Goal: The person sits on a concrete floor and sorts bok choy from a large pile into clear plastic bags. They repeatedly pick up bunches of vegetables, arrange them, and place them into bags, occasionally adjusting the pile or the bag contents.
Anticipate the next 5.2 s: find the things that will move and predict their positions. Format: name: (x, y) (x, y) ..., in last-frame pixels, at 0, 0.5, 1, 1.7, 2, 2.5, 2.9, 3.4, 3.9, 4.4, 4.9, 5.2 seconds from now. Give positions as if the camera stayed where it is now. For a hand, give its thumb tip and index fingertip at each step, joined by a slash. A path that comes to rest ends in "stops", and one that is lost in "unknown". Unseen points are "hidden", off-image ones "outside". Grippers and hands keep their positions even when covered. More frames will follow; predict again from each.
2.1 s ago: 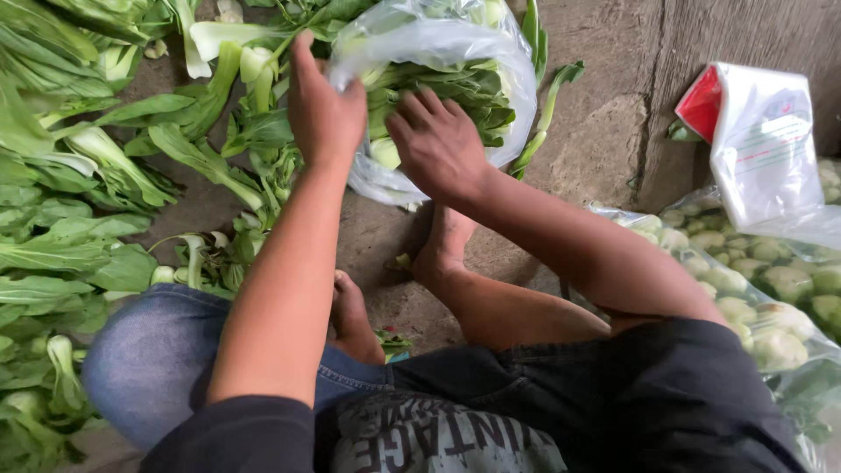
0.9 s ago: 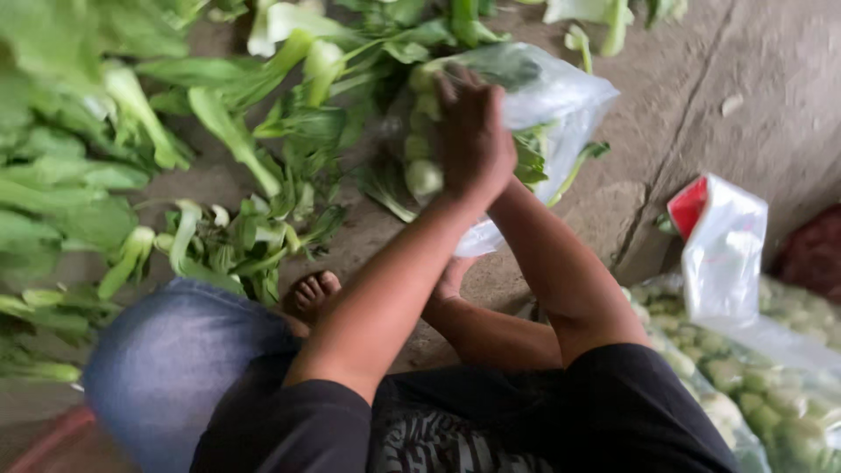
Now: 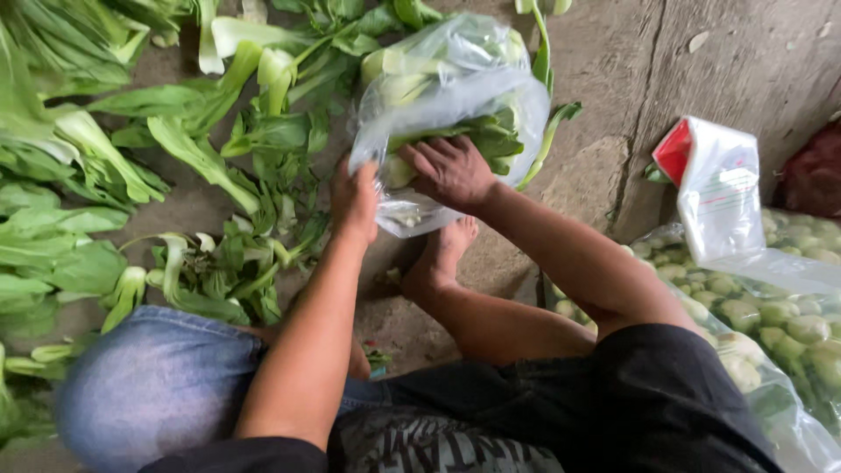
bunch of bok choy: hidden hidden hidden hidden hidden hidden outside (216, 196) outside outside outside (233, 37)
left hand: (372, 162)/(371, 147) (387, 114)/(337, 68) (365, 47)/(358, 25) (364, 58)/(370, 38) (388, 111)/(325, 52) outside outside (252, 218)/(179, 136) (316, 163)/(313, 123) (329, 128)/(306, 85) (235, 128)/(116, 36) (274, 74)/outside
right hand: (418, 183)/(402, 156) (419, 177)/(409, 155) (389, 106)/(392, 61) (380, 98)/(384, 53) (383, 92)/(391, 57) (473, 165)/(470, 117) (409, 248)/(407, 206) (244, 256)/(199, 124) outside outside (372, 23)/outside (275, 108)/outside

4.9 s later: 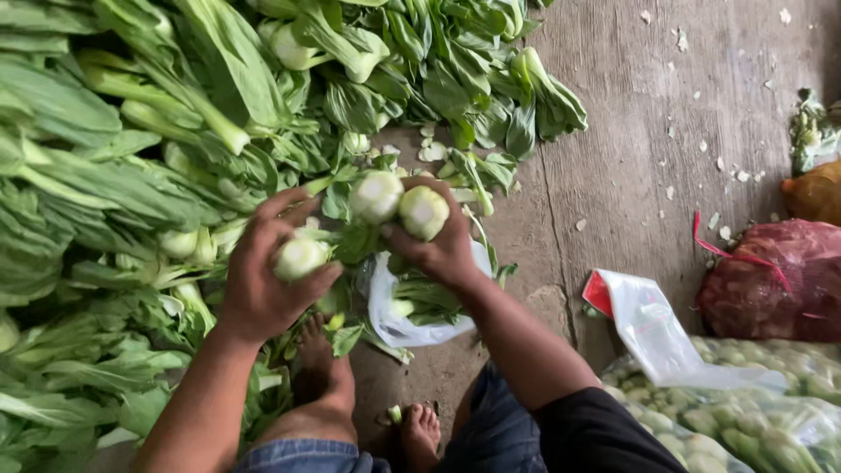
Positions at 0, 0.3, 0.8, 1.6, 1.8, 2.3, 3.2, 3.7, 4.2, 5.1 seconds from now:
bunch of bok choy: (392, 213) (329, 240) (337, 220) (369, 259) (377, 256) (440, 276) (370, 290) (277, 326) (373, 302) (291, 324)
left hand: (328, 275)/(288, 241) (344, 254)/(301, 195) (327, 230)/(304, 167) (379, 286)/(348, 205) (374, 267)/(363, 210) (214, 233)/(152, 228) (188, 396)/(124, 330) (230, 384)/(224, 287) (274, 314)/(251, 305) (260, 365)/(245, 312)
right hand: (387, 233)/(408, 185) (340, 270)/(366, 218) (357, 288)/(390, 215) (374, 301)/(402, 223) (355, 313)/(400, 219) (422, 304)/(450, 236) (366, 337)/(378, 244) (299, 373)/(310, 260) (358, 326)/(367, 270) (316, 361)/(318, 266)

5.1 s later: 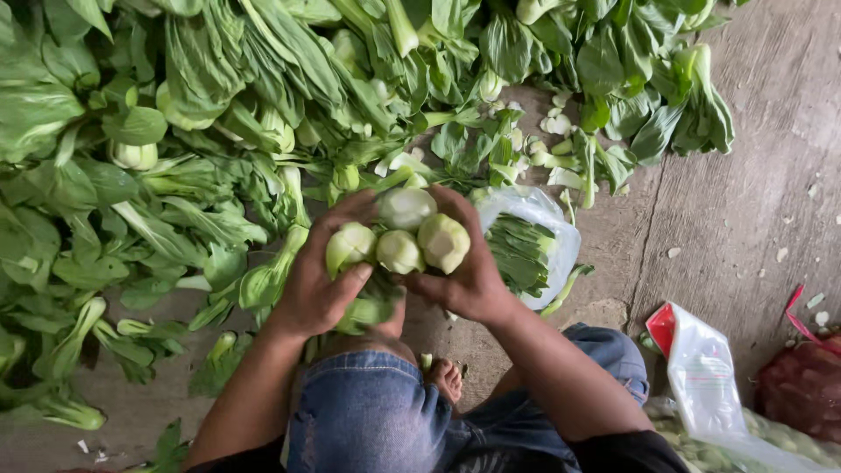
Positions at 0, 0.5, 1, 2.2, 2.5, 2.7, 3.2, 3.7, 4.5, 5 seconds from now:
clear plastic bag of bok choy: (523, 246) (523, 246) (523, 246) (505, 255) (508, 255) (509, 253) (515, 245) (502, 244) (459, 233) (459, 233)
bunch of bok choy: (401, 240) (455, 209) (736, 245) (482, 277) (487, 283) (481, 281) (488, 275) (512, 273) (486, 270) (486, 270)
bunch of bok choy: hidden hidden hidden (287, 268) (287, 268) (287, 268) (287, 268) (287, 268) (320, 275) (380, 240)
left hand: (367, 267)/(365, 213) (416, 232)/(410, 145) (532, 232)/(525, 167) (431, 290)/(429, 265) (431, 298)/(432, 266) (437, 294)/(443, 254) (443, 287)/(441, 246) (456, 293)/(450, 246) (296, 267)/(285, 260) (381, 279)/(371, 241)
right hand: (408, 284)/(441, 195) (410, 271)/(474, 172) (641, 267)/(686, 232) (454, 301)/(465, 245) (458, 298)/(474, 244) (458, 300)/(461, 250) (459, 288)/(462, 245) (466, 290)/(470, 256) (383, 296)/(386, 265) (371, 264)/(382, 239)

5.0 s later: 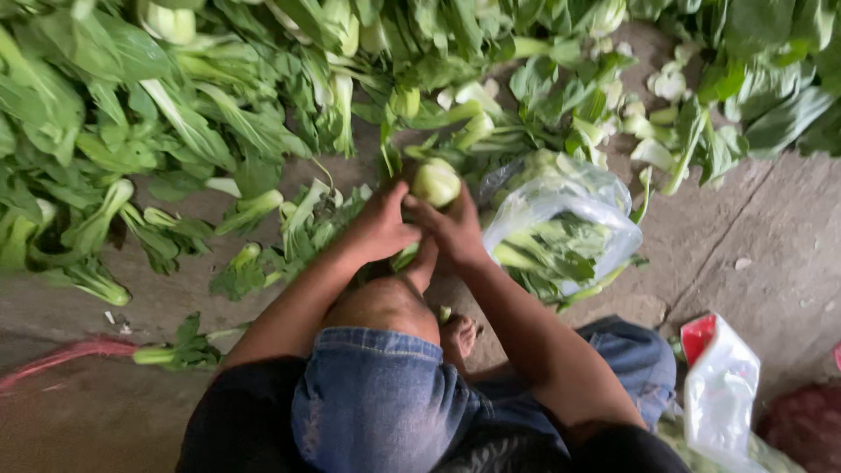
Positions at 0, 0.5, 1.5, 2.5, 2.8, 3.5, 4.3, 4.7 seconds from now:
bunch of bok choy: (435, 187) (522, 206) (463, 198) (578, 197) (526, 227) (442, 200) (564, 210) (447, 180)
left hand: (422, 226)/(420, 181) (419, 112)/(398, 86) (427, 169)/(432, 169) (336, 88)/(273, 68) (330, 237)/(291, 164) (402, 209)/(417, 135) (326, 149)/(272, 108) (396, 214)/(380, 158)
right hand: (416, 208)/(431, 180) (504, 228)/(528, 183) (448, 235)/(463, 172) (573, 249)/(598, 127) (484, 296)/(577, 140) (399, 244)/(486, 133) (514, 236)/(610, 161) (430, 209)/(521, 117)

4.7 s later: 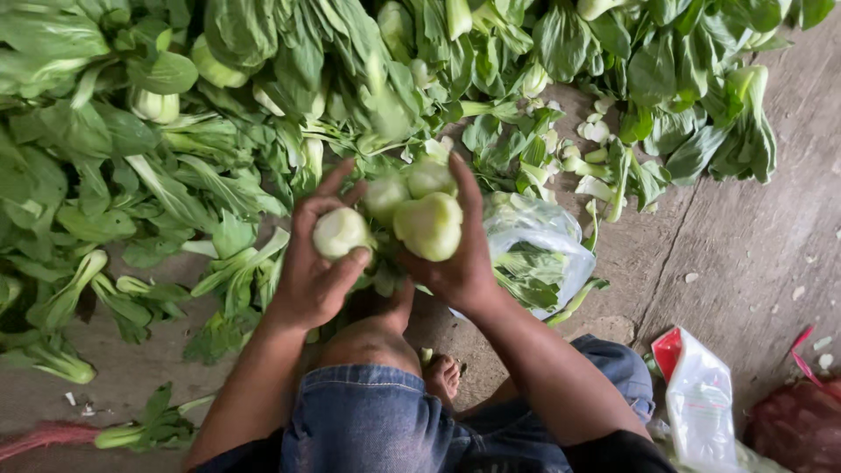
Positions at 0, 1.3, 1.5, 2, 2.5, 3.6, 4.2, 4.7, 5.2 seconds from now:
clear plastic bag of bok choy: (532, 256) (517, 265) (518, 263) (521, 262) (540, 259) (548, 258) (542, 259) (548, 263) (525, 269)
bunch of bok choy: (405, 217) (531, 283) (517, 264) (515, 253) (524, 256) (521, 262) (515, 263) (513, 275) (504, 283)
left hand: (367, 254)/(350, 207) (477, 230)/(473, 214) (475, 219)/(473, 202) (491, 212)/(488, 205) (497, 212)/(510, 196) (491, 215)/(508, 196) (487, 214)/(488, 203) (493, 236)/(485, 210) (437, 275)/(432, 262)
right hand: (399, 251)/(466, 166) (532, 321)/(550, 261) (495, 285)/(525, 226) (500, 275)/(510, 208) (495, 237)/(504, 217) (498, 227)/(510, 208) (478, 265)/(506, 222) (490, 277)/(504, 237) (590, 276)/(592, 267)

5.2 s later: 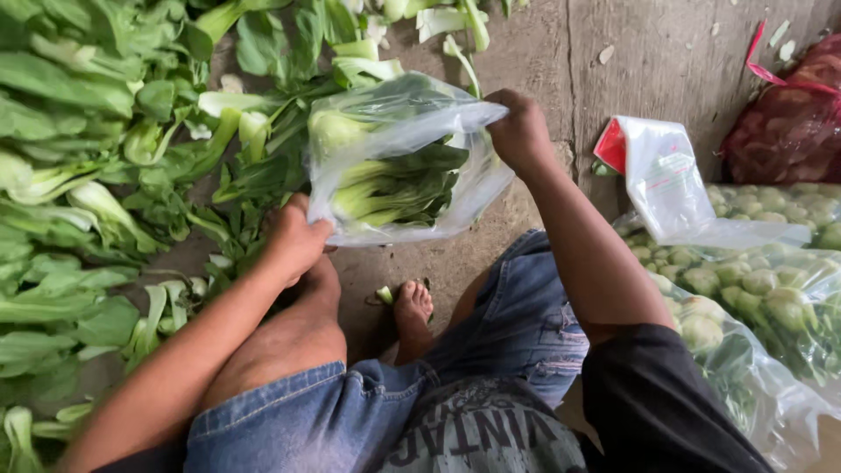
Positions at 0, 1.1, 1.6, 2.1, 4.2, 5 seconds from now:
clear plastic bag of bok choy: (405, 160) (411, 174) (406, 176) (437, 157) (439, 168) (439, 168)
bunch of bok choy: (394, 187) (382, 183) (396, 183) (436, 150) (481, 147) hidden
bunch of bok choy: hidden hidden hidden hidden outside (385, 74)
left hand: (328, 219)/(318, 207) (336, 213)/(349, 194) (306, 179)/(316, 185) (436, 66)/(439, 45) unknown
right hand: (482, 118)/(483, 105) (409, 199)/(416, 155) (484, 138)/(481, 129) (476, 208)/(472, 219) (277, 42)/outside (348, 142)/outside

